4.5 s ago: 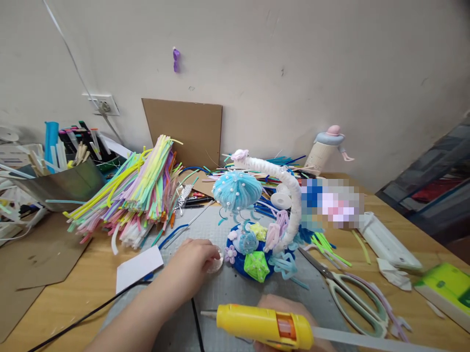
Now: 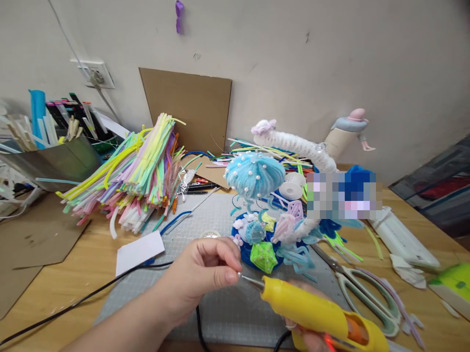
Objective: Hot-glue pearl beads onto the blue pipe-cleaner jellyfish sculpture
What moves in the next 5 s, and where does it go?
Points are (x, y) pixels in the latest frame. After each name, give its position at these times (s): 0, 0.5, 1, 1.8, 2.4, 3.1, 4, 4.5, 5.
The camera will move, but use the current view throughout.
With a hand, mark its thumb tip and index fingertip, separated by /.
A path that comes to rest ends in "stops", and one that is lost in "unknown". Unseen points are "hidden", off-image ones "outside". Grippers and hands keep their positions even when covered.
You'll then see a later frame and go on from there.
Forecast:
yellow hot glue gun: (323, 315) (322, 314) (320, 313) outside outside stops
small white pearl bead: (239, 275) (239, 274) (237, 272) (220, 251) (216, 244) (211, 236) hidden hidden hidden
blue pipe-cleaner jellyfish: (254, 175) (254, 175) (254, 175) (254, 175) (254, 175) (243, 173) (266, 184) stops
left hand: (244, 277)/(238, 273) (243, 278)/(237, 272) (241, 274)/(236, 269) (220, 253)/(216, 251) (218, 245)/(214, 241) (213, 237)/(210, 232) (260, 197)/(269, 198) (260, 197)/(269, 200) (257, 200)/(261, 192)

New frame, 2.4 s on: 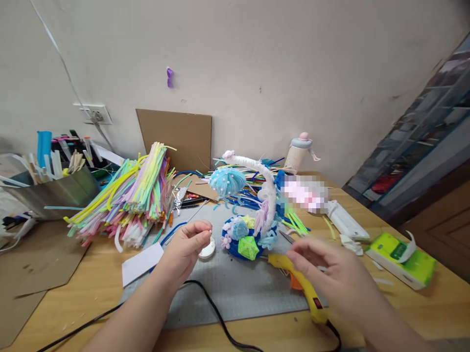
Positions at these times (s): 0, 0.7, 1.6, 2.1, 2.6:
blue pipe-cleaner jellyfish: (227, 182) (225, 184) (239, 188) stops
left hand: (212, 232)/(210, 232) (209, 226)/(206, 226) (231, 193)/(237, 194) (232, 194)/(238, 196) (231, 196)/(233, 192)
right hand: (286, 250)/(288, 260) (212, 197)/(239, 169) (220, 197)/(246, 174) (229, 194)/(246, 175) (227, 196)/(245, 175)

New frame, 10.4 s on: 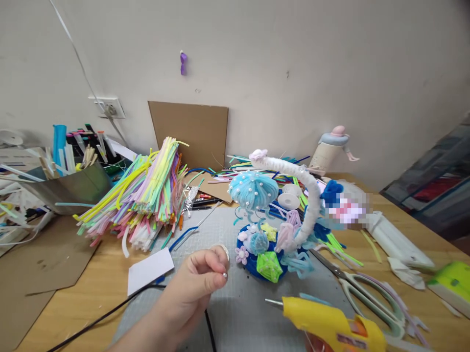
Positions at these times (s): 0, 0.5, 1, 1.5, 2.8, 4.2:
yellow hot glue gun: hidden (336, 322) outside outside hidden hidden
small white pearl bead: (225, 275) (223, 263) (218, 256) (219, 258) (264, 221) hidden
left hand: (227, 277)/(220, 277) (223, 264)/(218, 262) (219, 256)/(215, 250) (220, 260)/(215, 256) (257, 225)/(267, 226) (254, 216)/(235, 191)

